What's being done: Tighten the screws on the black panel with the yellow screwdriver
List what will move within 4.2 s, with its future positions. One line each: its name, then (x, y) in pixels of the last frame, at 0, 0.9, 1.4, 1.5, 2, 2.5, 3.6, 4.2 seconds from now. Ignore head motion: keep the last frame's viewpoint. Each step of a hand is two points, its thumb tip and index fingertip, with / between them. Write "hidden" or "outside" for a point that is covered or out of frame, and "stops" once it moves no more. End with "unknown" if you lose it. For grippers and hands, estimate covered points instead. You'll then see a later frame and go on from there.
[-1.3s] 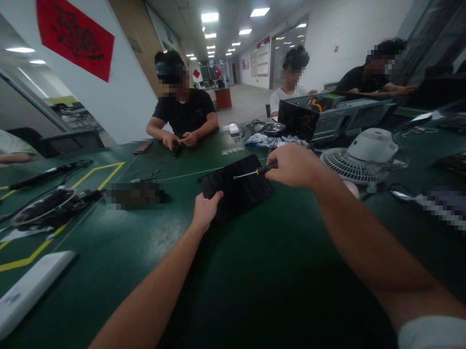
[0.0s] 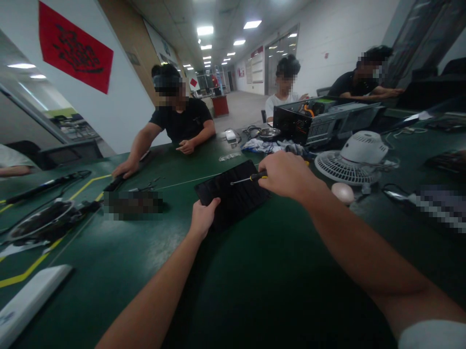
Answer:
right hand: (264, 178)/(262, 176) (264, 177)/(267, 174) (260, 181)/(267, 179) (260, 182)/(267, 180) (259, 182)/(268, 181) (262, 181)/(272, 182) (257, 175)/(260, 176) (256, 177)/(259, 176)

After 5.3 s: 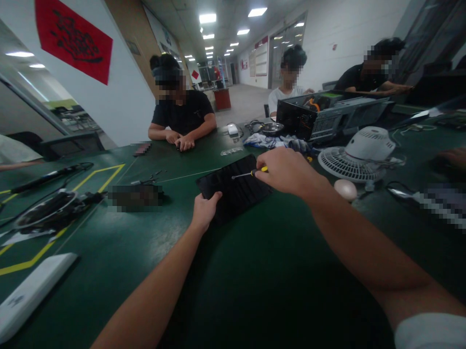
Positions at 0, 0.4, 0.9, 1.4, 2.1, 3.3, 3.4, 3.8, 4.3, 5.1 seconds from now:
right hand: (257, 171)/(260, 171) (265, 174)/(257, 170) (259, 175)/(264, 175) (269, 173)/(264, 168) (266, 171)/(262, 167) (262, 172)/(269, 172) (267, 175)/(267, 167) (268, 168)/(266, 165) (266, 169)/(257, 163) (263, 170)/(260, 165)

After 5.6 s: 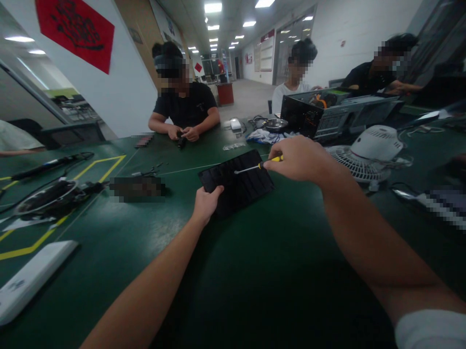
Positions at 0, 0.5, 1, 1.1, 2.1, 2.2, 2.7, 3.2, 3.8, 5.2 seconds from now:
right hand: (265, 164)/(270, 163) (272, 164)/(268, 158) (271, 166)/(265, 158) (271, 165)/(265, 158) (269, 164)/(262, 158) (269, 164)/(262, 158) (270, 165)/(265, 158) (271, 162)/(266, 155) (266, 167)/(268, 162) (266, 166)/(268, 162)

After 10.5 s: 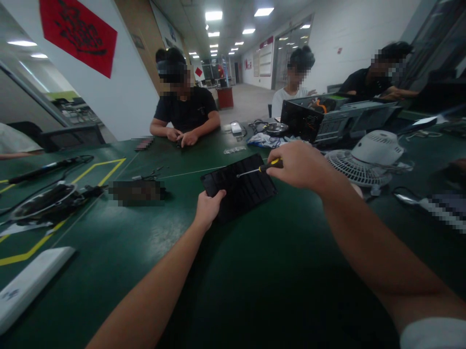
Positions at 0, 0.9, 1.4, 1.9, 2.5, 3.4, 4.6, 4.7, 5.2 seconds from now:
right hand: (269, 169)/(269, 165) (267, 170)/(269, 166) (268, 170)/(269, 167) (268, 167)/(277, 173) (279, 165)/(275, 161) (272, 170)/(269, 165) (276, 168)/(276, 162) (276, 168)/(276, 163) (274, 170)/(270, 163)

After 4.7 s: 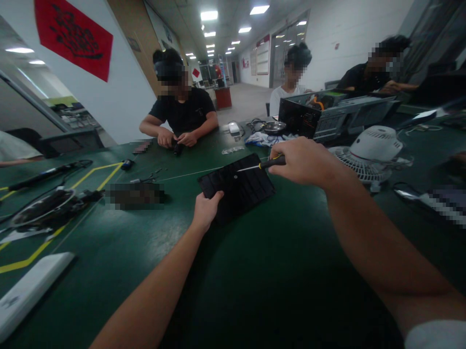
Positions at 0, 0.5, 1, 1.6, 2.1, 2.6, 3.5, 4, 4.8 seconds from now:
right hand: (273, 168)/(273, 163) (271, 170)/(267, 163) (273, 170)/(266, 164) (277, 174)/(271, 167) (278, 167)/(270, 159) (282, 165)/(270, 161) (274, 166)/(261, 160) stops

